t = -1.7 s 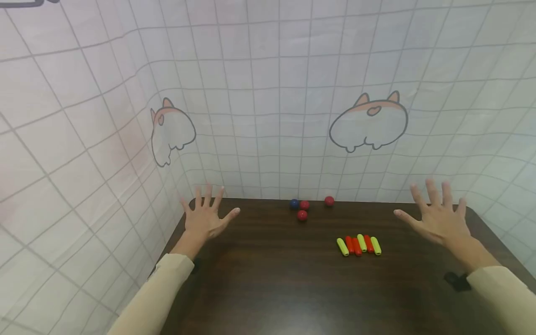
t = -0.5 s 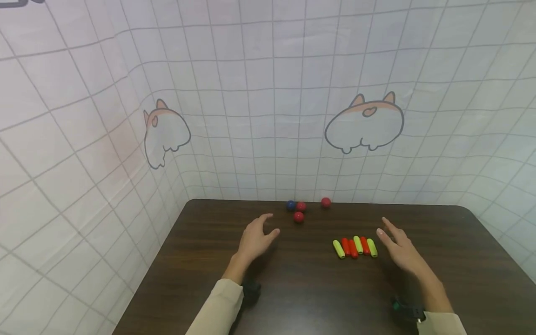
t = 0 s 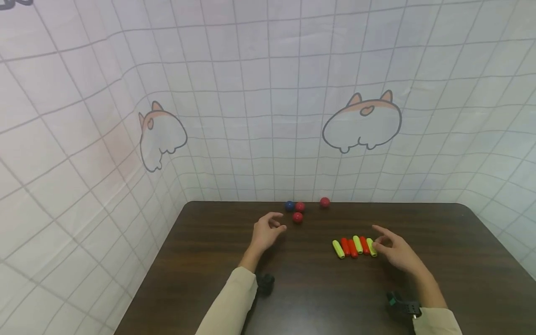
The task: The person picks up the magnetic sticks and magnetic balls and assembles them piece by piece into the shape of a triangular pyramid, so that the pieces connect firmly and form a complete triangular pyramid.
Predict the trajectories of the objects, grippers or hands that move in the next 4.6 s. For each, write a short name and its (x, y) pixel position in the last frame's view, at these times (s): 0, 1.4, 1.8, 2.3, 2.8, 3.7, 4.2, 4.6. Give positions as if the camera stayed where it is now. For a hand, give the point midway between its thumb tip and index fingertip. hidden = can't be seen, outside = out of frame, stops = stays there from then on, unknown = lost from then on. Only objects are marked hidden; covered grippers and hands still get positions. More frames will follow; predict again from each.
red magnetic ball: (297, 218) (298, 218) (296, 219) (289, 227) (286, 234) (292, 240) (293, 241) (294, 245)
yellow magnetic stick: (371, 247) (379, 246) (382, 244) (376, 240) (355, 239) (311, 243) stops
left hand: (283, 219) (297, 215) (295, 216) (289, 224) (286, 232) (292, 237) (293, 238) (294, 242)
right hand: (367, 233) (373, 241) (376, 240) (370, 237) (350, 235) (310, 240) stops

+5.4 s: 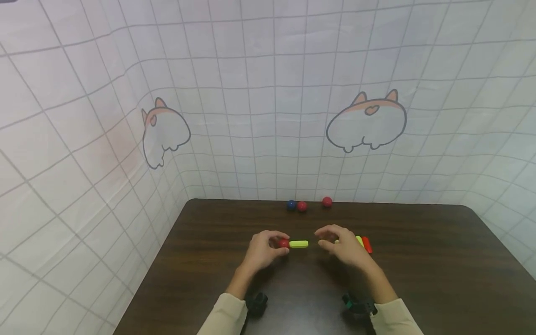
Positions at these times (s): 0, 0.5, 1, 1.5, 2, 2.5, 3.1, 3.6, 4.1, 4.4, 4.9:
red magnetic ball: (327, 202) (327, 202) (327, 202) (327, 202) (326, 202) (327, 209) (328, 212) (323, 226) (314, 238) (309, 242) (305, 245)
right hand: (315, 236) (329, 227) (335, 213) (326, 203) (321, 203) (323, 209) (323, 212) (317, 226) (309, 236) (303, 240) (300, 242)

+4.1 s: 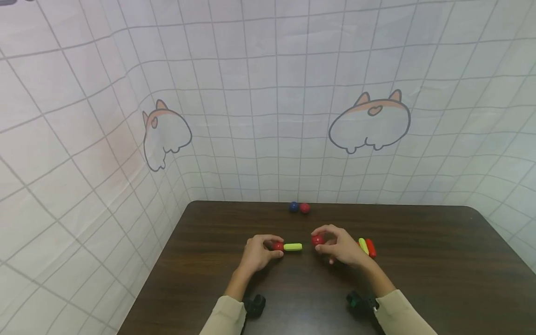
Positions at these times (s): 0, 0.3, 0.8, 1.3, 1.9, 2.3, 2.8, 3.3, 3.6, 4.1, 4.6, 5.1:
red magnetic ball: (279, 247) (279, 247) (278, 247) (279, 248) (280, 251) (284, 267) stops
red magnetic ball: (317, 240) (312, 244) (308, 247) (308, 247) (309, 245) (302, 245) (300, 245) stops
right hand: (312, 238) (306, 242) (303, 244) (303, 244) (305, 241) (304, 241) (322, 227) (357, 215) (363, 227) (364, 241) (372, 240) (372, 241)

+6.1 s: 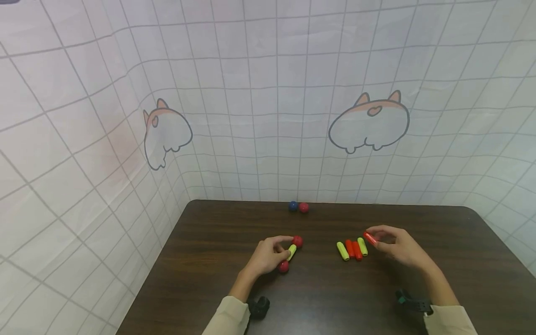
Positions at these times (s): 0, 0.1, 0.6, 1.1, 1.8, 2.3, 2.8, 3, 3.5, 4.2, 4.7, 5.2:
red magnetic ball: (284, 267) (284, 267) (284, 267) (283, 266) (284, 267) (283, 266) (287, 270) (289, 273) (297, 280) (299, 284) (299, 278) (297, 273)
yellow magnetic stick: (291, 252) (292, 252) (291, 253) (291, 252) (291, 252) (291, 253) (292, 255) (293, 256) (295, 263) (295, 267) (293, 263) (288, 259)
red magnetic ball: (298, 241) (298, 241) (298, 241) (298, 241) (297, 241) (298, 241) (297, 243) (297, 243) (294, 248) (292, 252) (287, 249) (282, 246)
red magnetic stick: (371, 239) (366, 238) (341, 243) (321, 251) (306, 253) (304, 252) (305, 252) (306, 252) (307, 255) (306, 257) (302, 252) (296, 248)
right hand: (365, 235) (361, 234) (337, 239) (318, 247) (305, 247) (303, 248) (304, 250) (306, 249) (307, 250) (307, 249) (333, 228) (353, 223)

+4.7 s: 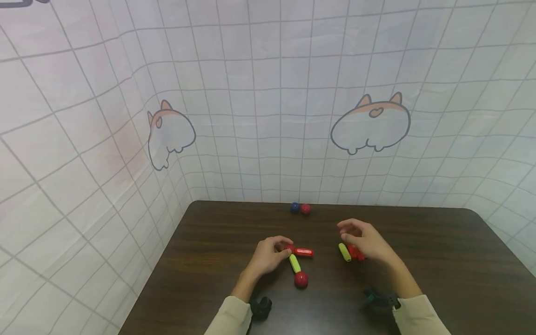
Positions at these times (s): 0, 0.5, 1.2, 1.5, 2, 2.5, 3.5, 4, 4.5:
red magnetic stick: (304, 252) (298, 248) (295, 245) stops
red magnetic ball: (306, 209) (306, 209) (306, 209) (306, 209) (306, 209) (305, 209) (315, 225) (317, 226) (318, 232)
right hand: (335, 229) (355, 224) (348, 218) (333, 211) (310, 207) (303, 207) (312, 223) (313, 225) (314, 232)

